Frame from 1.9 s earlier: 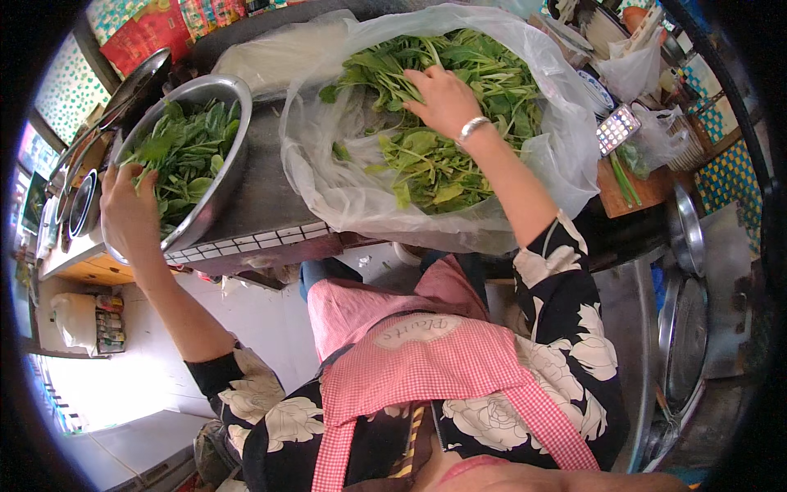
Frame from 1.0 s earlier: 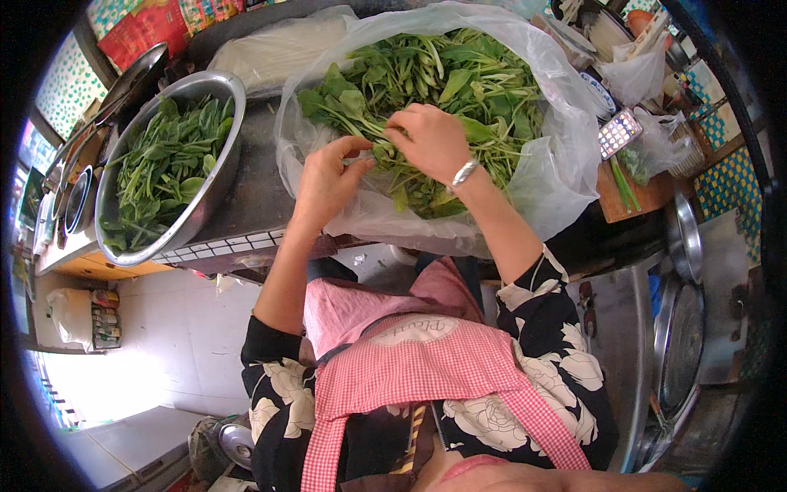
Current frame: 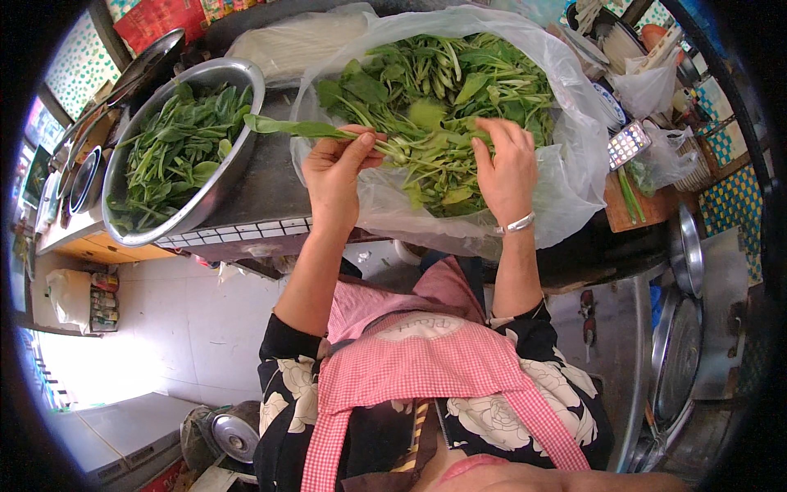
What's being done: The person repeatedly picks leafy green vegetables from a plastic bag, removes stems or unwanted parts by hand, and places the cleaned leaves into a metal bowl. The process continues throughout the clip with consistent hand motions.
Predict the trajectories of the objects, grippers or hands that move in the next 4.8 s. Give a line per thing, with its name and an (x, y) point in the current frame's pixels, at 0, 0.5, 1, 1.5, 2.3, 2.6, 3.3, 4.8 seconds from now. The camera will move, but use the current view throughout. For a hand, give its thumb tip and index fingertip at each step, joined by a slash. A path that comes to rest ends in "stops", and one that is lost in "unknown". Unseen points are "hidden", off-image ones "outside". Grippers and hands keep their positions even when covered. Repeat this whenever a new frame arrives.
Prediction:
leafy green sprig: (325, 130) (334, 131) (143, 121) hidden hidden hidden hidden hidden
leafy green sprig: hidden (353, 108) (354, 110) (320, 129) (322, 173) (310, 143) hidden hidden
leafy green sprig: hidden hidden hidden hidden hidden hidden (373, 106) (353, 111)
left hand: (364, 136)/(369, 132) (369, 164)/(377, 164) (177, 145)/(161, 140) (372, 158)/(369, 143) (373, 170)/(374, 156) (346, 176)/(341, 159) (326, 163)/(327, 150) (368, 132)/(360, 115)
right hand: (480, 129)/(485, 117) (400, 193)/(388, 177) (386, 141)/(392, 133) (383, 143)/(387, 134) (397, 181)/(395, 165) (452, 157)/(448, 144) (425, 135)/(408, 131) (453, 125)/(448, 119)

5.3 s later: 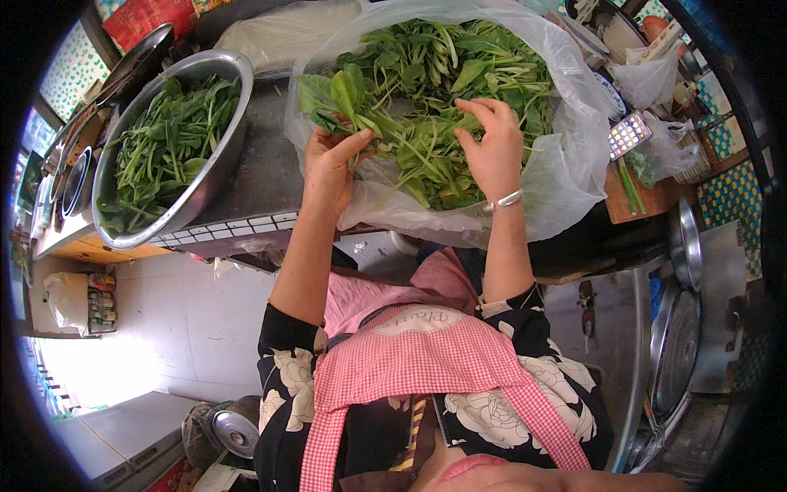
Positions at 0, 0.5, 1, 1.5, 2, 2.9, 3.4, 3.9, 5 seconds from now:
leafy green sprig: (344, 107) (345, 110) (346, 105) (336, 110) (341, 115) (341, 128) (341, 117) (346, 112) (316, 117)
left hand: (365, 130)/(348, 116) (360, 136)/(346, 115) (359, 139)/(345, 112) (374, 145)/(354, 96) (369, 152)/(347, 103) (351, 151)/(328, 111) (379, 149)/(349, 97) (376, 146)/(358, 107) (356, 128)/(362, 119)
right hand: (460, 121)/(463, 101) (385, 146)/(387, 126) (395, 142)/(396, 133) (379, 151)/(387, 143) (378, 156)/(383, 147) (379, 157)/(383, 149) (427, 149)/(428, 131) (405, 149)/(405, 143) (387, 136)/(387, 119)

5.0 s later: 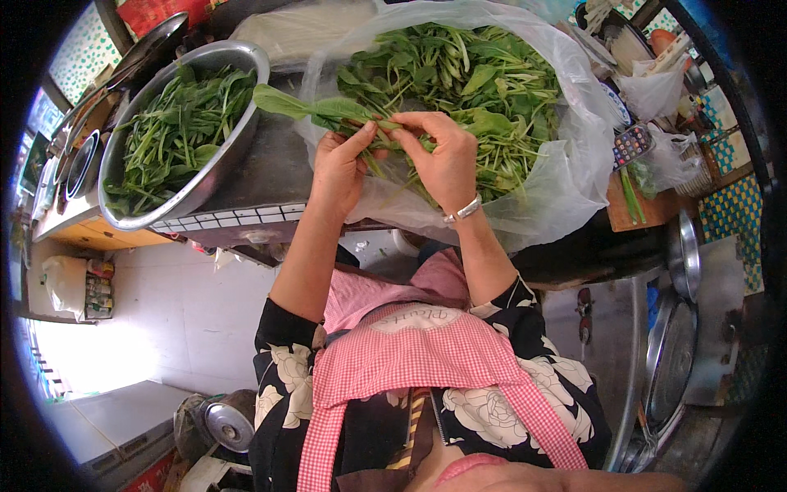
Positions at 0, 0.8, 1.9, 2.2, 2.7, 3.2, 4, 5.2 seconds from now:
leafy green sprig: (330, 112) (335, 112) (334, 111) (337, 113) (345, 119) (312, 121) (314, 127) (194, 113)
left hand: (368, 125)/(374, 116) (376, 123)/(386, 115) (368, 117)/(372, 106) (389, 125)/(391, 114) (402, 123)/(402, 114) (379, 112)/(380, 103) (365, 128)/(371, 119) (281, 144)/(285, 110)
right hand: (398, 134)/(400, 117) (401, 140)/(408, 135) (424, 134)/(428, 125) (413, 133)/(420, 130) (435, 124)/(436, 123) (403, 151)/(406, 139) (396, 157)/(393, 149) (399, 102)/(407, 100)

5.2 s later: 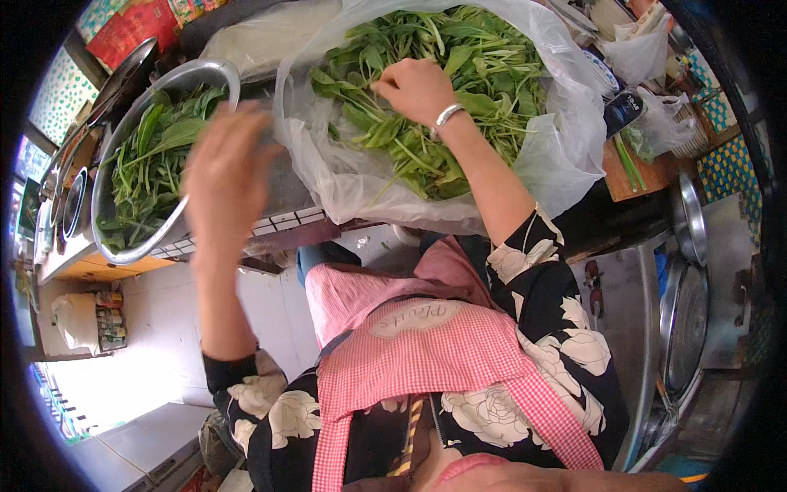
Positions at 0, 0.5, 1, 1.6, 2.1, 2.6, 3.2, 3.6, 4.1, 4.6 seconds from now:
leafy green sprig: (373, 68) (379, 58) (381, 64) (393, 64) (318, 112) (303, 109) (156, 161) hidden hidden hidden
leafy green sprig: hidden hidden hidden hidden hidden hidden (347, 103) (380, 69) (330, 103) (307, 141)
left hand: (260, 155)/(258, 122) (384, 136)/(379, 122) (377, 114)/(379, 110) (361, 124)/(353, 128) (357, 134)/(365, 130) (339, 134)/(345, 127) (137, 196)/(134, 169) (289, 157)/(288, 135) (390, 129)/(392, 115) (379, 149)/(382, 133)
right hand: (377, 95)/(385, 92) (398, 91)/(400, 94) (411, 97)/(403, 88) (443, 85)/(443, 75) (380, 143)/(378, 133) (365, 155)/(361, 139) (384, 145)/(382, 127) (406, 109)/(409, 93) (408, 131)/(410, 117) (401, 151)/(402, 132)

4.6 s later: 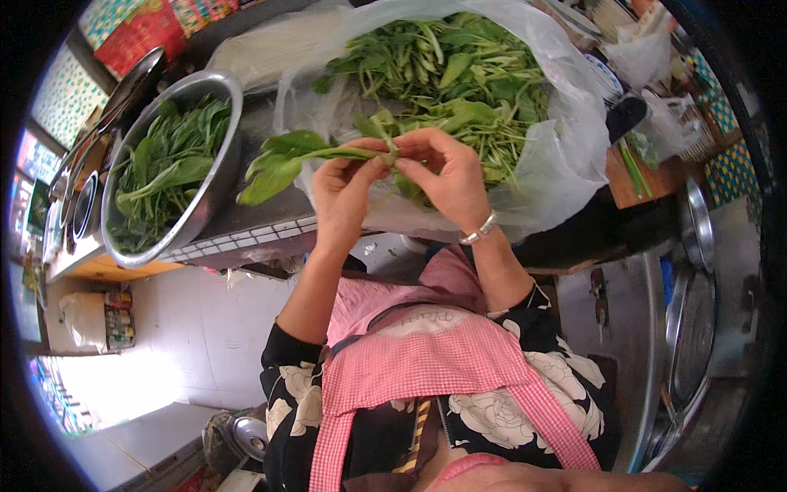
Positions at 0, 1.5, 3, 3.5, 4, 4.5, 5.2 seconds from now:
clear plastic bag of greens: (443, 113) (443, 113) (443, 113) (443, 113) (443, 113) (443, 113) (457, 103)
leafy green sprig: (307, 153) (295, 123) (317, 111) (264, 113) (135, 162) hidden hidden
left hand: (377, 159)/(380, 144) (325, 176)/(336, 184) (300, 98)/(304, 96) (225, 105)/(227, 95) (123, 162)/(100, 152) (335, 203)/(345, 147) (382, 161)/(403, 118)
right hand: (398, 161)/(400, 142) (362, 202)/(349, 192) (404, 129)/(405, 116) (367, 172)/(364, 149) (425, 190)/(416, 159) (479, 133)/(479, 120) (502, 180)/(487, 168)

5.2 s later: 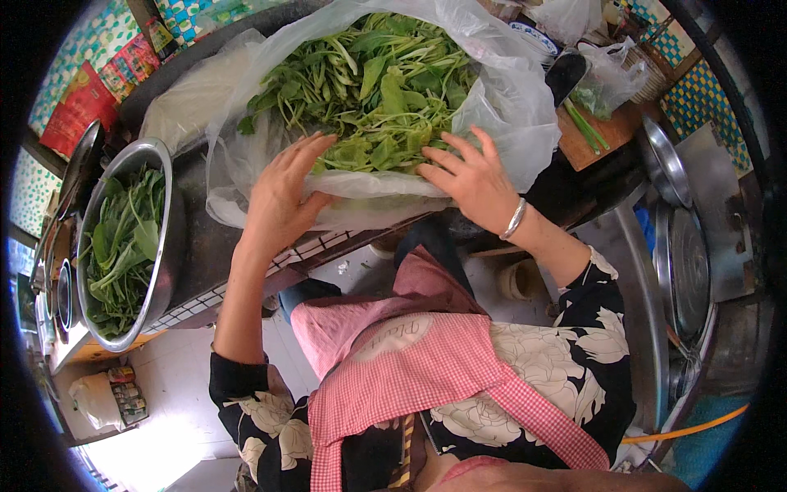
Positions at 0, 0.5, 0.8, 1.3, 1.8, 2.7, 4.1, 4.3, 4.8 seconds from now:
clear plastic bag of greens: (384, 108) (402, 97) (401, 104) (385, 105) (381, 108) (384, 110) (393, 125) stops
left hand: (317, 191)/(326, 143) (419, 178)/(412, 143) (304, 102)/(290, 92) (274, 108)/(248, 68) (274, 95)/(251, 74) (269, 111)/(245, 82) (299, 166)/(299, 154) (291, 161)/(294, 154) (299, 150)/(299, 144)
right hand: (443, 177)/(425, 168) (492, 118)/(473, 113) (485, 135)/(461, 109) (329, 105)/(330, 47) (331, 166)/(296, 161) (350, 144)/(324, 132) (381, 183)/(362, 163) (445, 218)/(416, 194) (660, 410)/(598, 420)

